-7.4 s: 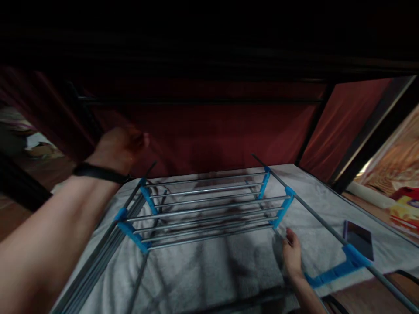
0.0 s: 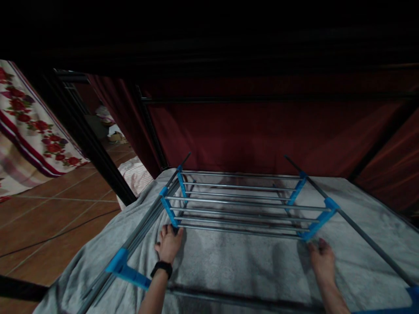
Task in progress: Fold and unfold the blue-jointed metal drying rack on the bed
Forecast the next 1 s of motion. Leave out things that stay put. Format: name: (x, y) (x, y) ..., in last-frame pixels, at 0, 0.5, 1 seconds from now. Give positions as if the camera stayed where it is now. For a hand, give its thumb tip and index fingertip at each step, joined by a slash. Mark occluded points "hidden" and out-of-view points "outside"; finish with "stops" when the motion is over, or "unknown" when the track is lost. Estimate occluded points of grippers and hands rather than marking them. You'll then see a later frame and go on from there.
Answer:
left hand: (178, 229)/(172, 226) (178, 239)/(168, 235) (184, 238)/(169, 236)

